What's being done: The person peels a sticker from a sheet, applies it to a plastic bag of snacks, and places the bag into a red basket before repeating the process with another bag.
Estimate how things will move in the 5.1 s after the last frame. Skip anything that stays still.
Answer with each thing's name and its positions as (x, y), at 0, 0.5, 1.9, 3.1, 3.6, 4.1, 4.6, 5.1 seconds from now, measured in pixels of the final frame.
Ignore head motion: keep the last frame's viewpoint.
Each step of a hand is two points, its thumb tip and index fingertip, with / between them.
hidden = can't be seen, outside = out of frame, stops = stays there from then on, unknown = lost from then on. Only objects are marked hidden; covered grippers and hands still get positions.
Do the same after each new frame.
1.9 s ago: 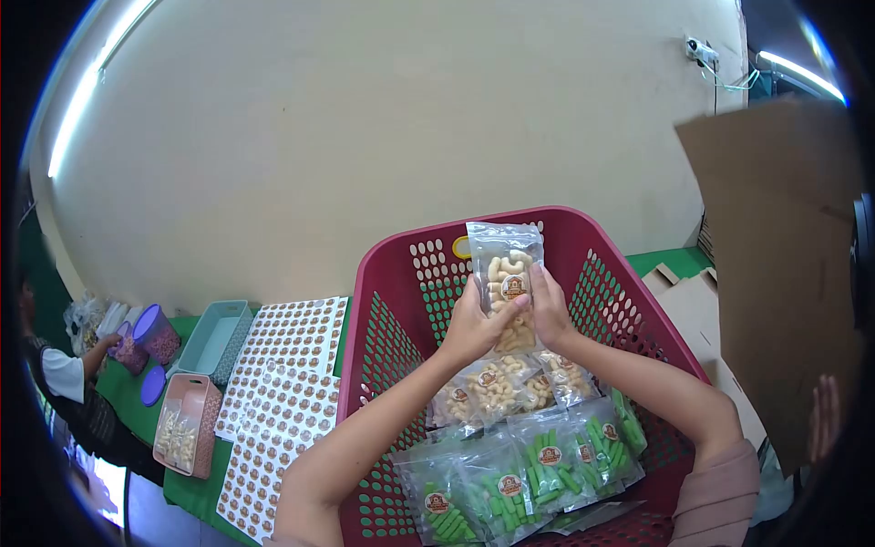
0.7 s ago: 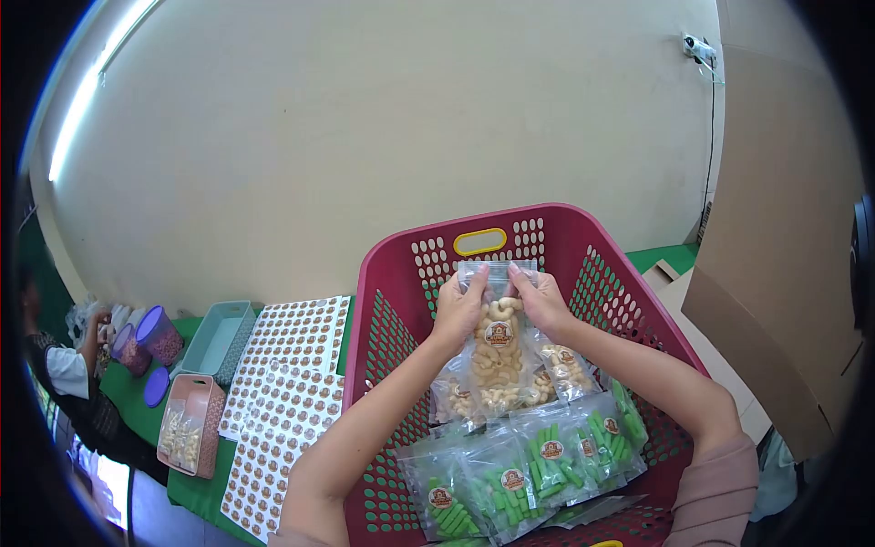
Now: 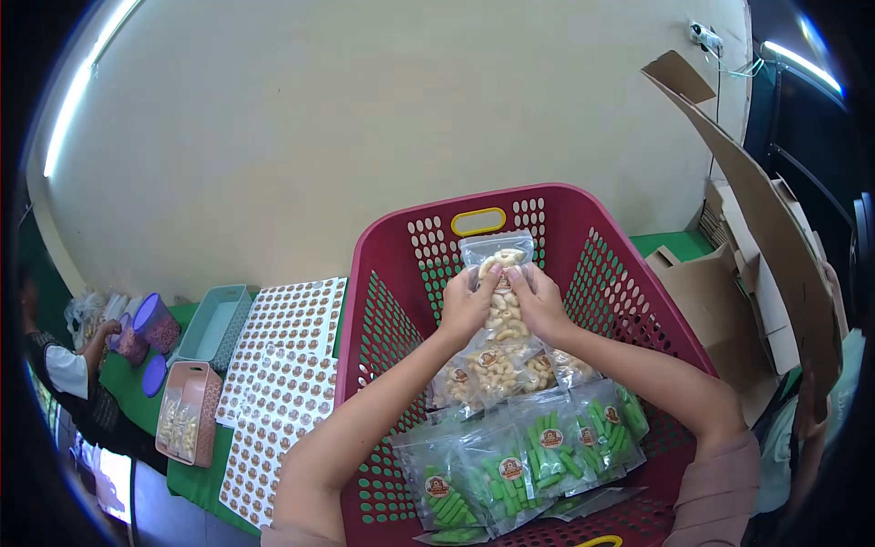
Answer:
clear bag of pale curved snacks: (502, 290) (470, 286) (472, 247) (454, 383) (306, 475) hidden hidden hidden
left hand: (498, 269)/(496, 275) (460, 239)/(462, 236) (490, 238)/(487, 234) (472, 339)/(433, 342) (247, 470)/(251, 447) outside outside outside
right hand: (509, 272)/(506, 277) (475, 315)/(480, 279) (509, 229)/(495, 230) (466, 389)/(477, 365) outside/(380, 524) unknown

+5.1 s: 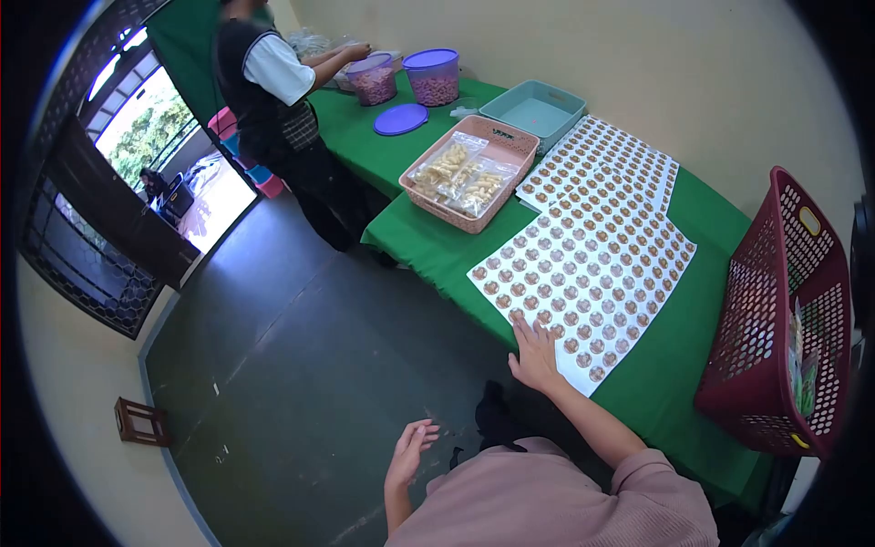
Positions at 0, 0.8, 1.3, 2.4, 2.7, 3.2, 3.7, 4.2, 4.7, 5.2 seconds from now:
clear bag of pale curved snacks: (447, 164) (447, 164) (447, 164) (447, 164) (447, 164) (447, 164) (447, 164) (447, 164) (444, 161) (493, 177)
round brown logo sticker: hidden hidden (518, 302) (515, 307) (521, 309) (529, 318) (577, 334) (525, 276) (510, 283) (511, 186)
left hand: (420, 427)/(431, 423) (461, 302)/(473, 307) (495, 271)/(502, 273) (474, 308)/(495, 300) (475, 300)/(495, 291) (488, 306)/(504, 293) (499, 298)/(506, 290) (448, 175)/(449, 173) (454, 186)/(461, 163) (455, 186)/(469, 174)
right hand: (513, 358)/(518, 324) (523, 316)/(536, 285) (519, 302)/(534, 284) (516, 309)/(530, 318) (513, 302)/(531, 308) (520, 312)/(537, 313) (580, 338)/(594, 342) (534, 272)/(536, 272) (520, 276)/(521, 276) (554, 213)/(540, 192)

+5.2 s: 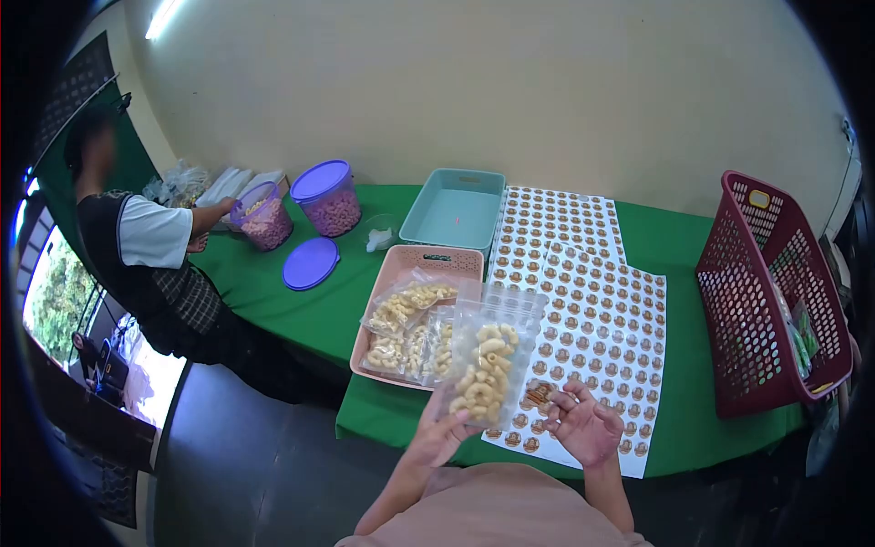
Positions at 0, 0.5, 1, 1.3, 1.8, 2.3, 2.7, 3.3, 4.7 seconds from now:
clear bag of pale curved snacks: (488, 362) (489, 385) (487, 386) (497, 384) (494, 397) (458, 401) (467, 409) (516, 482) outside
round brown logo sticker: (539, 395) (506, 409) (502, 405) (508, 398) (497, 409) (461, 410) (466, 418) (509, 488) outside
left hand: (467, 412)/(461, 372) (483, 444)/(467, 405) (484, 446)/(466, 409) (494, 441)/(479, 407) (480, 422)/(467, 392) unknown
right hand: (598, 409)/(568, 383) (559, 424)/(526, 387) (533, 427)/(526, 384) (507, 412)/(547, 367) (495, 405)/(496, 396) (463, 407)/(465, 406) (472, 419)/(474, 412) (542, 460)/(542, 454) unknown

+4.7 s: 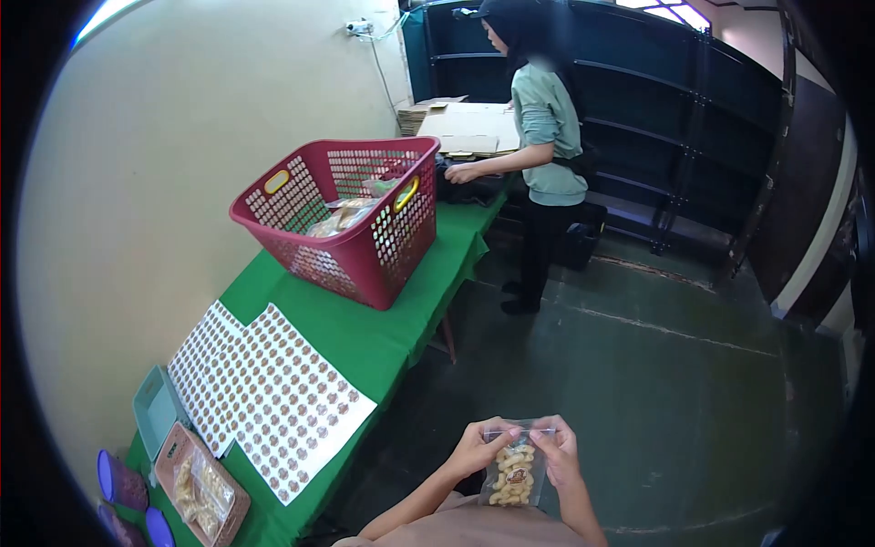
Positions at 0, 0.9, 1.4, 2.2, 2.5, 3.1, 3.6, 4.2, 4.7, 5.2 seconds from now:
clear bag of pale curved snacks: (514, 465) (442, 273) (381, 257) (328, 137) (332, 143) (341, 155) (341, 150) (338, 135) (332, 151) (339, 149)
round brown logo sticker: (517, 475) (440, 285) (393, 220) (336, 142) (340, 146) (347, 159) (348, 153) (342, 139) hidden hidden
left hand: (518, 431)/(521, 433) (442, 287)/(441, 277) (382, 267)/(374, 257) (316, 122)/(313, 126) (317, 130)/(316, 133) (327, 144)/(328, 148) (323, 143)/(324, 146) (345, 145)/(319, 137) (314, 139)/(319, 143) (336, 144)/(335, 149)
right hand: (533, 429)/(537, 433) (447, 255)/(453, 248) (384, 267)/(377, 251) (336, 136)/(326, 139) (342, 144)/(329, 147) (334, 141)/(336, 145) (338, 133)/(340, 139) (339, 122)/(338, 127) (340, 127)/(337, 120) (342, 138)/(341, 144)

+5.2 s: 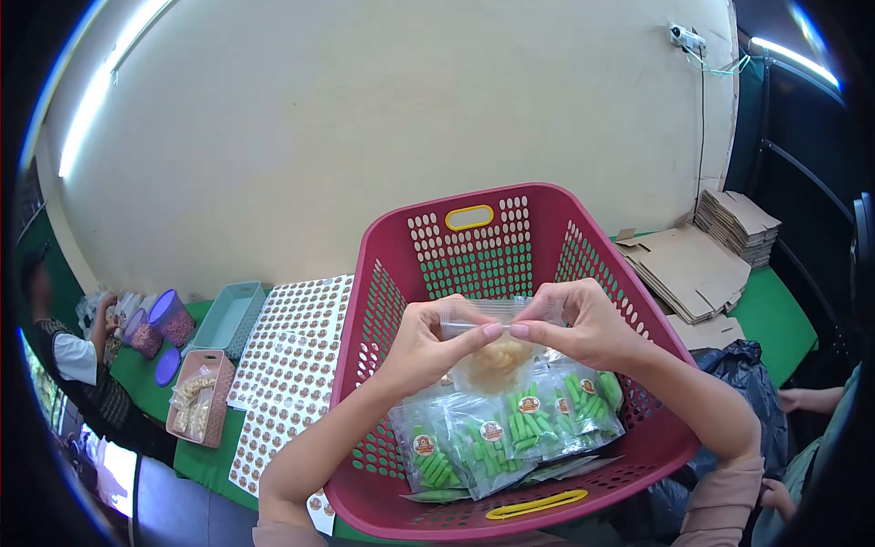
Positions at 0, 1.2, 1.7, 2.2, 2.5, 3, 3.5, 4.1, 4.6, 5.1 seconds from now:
clear bag of pale curved snacks: (494, 349) (491, 322) (509, 301) (499, 336) (506, 368) (500, 358) (522, 322) (488, 346) (495, 341) (450, 276)
round brown logo sticker: hidden hidden hidden (511, 357) (514, 393) (507, 378) (528, 345) hidden hidden (451, 282)
left hand: (495, 332)/(496, 330) (457, 288)/(465, 291) (478, 307)/(453, 262) (467, 292)/(490, 292) (503, 338)/(508, 330) (478, 316)/(467, 322) (483, 311)/(464, 275) (483, 321)/(493, 288) (455, 289)/(482, 303) (338, 292)/(344, 255)
right hand: (519, 329)/(516, 330) (540, 297)/(545, 299) (544, 277)/(548, 287) (536, 298)/(555, 239) (524, 332)/(522, 321) (532, 316)/(559, 321) (556, 267)/(566, 280) (517, 341)/(506, 309) (526, 286)/(511, 299) (448, 292)/(456, 246)

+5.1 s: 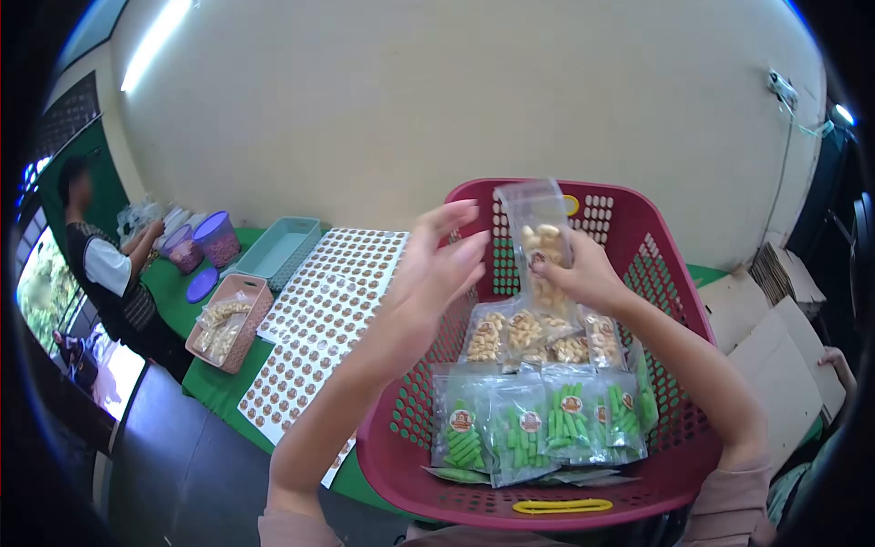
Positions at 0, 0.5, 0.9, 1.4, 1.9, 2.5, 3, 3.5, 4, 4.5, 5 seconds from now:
clear bag of pale curved snacks: (544, 256) (554, 340) hidden hidden hidden hidden hidden hidden hidden hidden hidden
clear bag of pale curved snacks: (224, 312) (224, 312) (224, 312) (224, 312) (224, 312) (224, 312) (224, 312) (222, 302) (190, 371) (197, 378) (195, 389)
left hand: (469, 241)/(464, 205) (196, 477)/(202, 461) (152, 534)/(156, 524) outside/(165, 542) (130, 483)/(132, 478) (134, 368)/(140, 368) (184, 316)/(187, 312) (210, 302)/(216, 295) (173, 360)/(183, 360) (187, 374)/(198, 370) (181, 379)/(190, 375)
right hand: (538, 271)/(555, 228) (555, 319)/(561, 297) outside (216, 503)/(214, 487) (198, 427)/(204, 412) (202, 414)/(224, 411) (205, 417)/(225, 413) (208, 416)/(226, 413) (181, 380)/(191, 374) (200, 372)/(204, 371) (252, 430)/(253, 421)

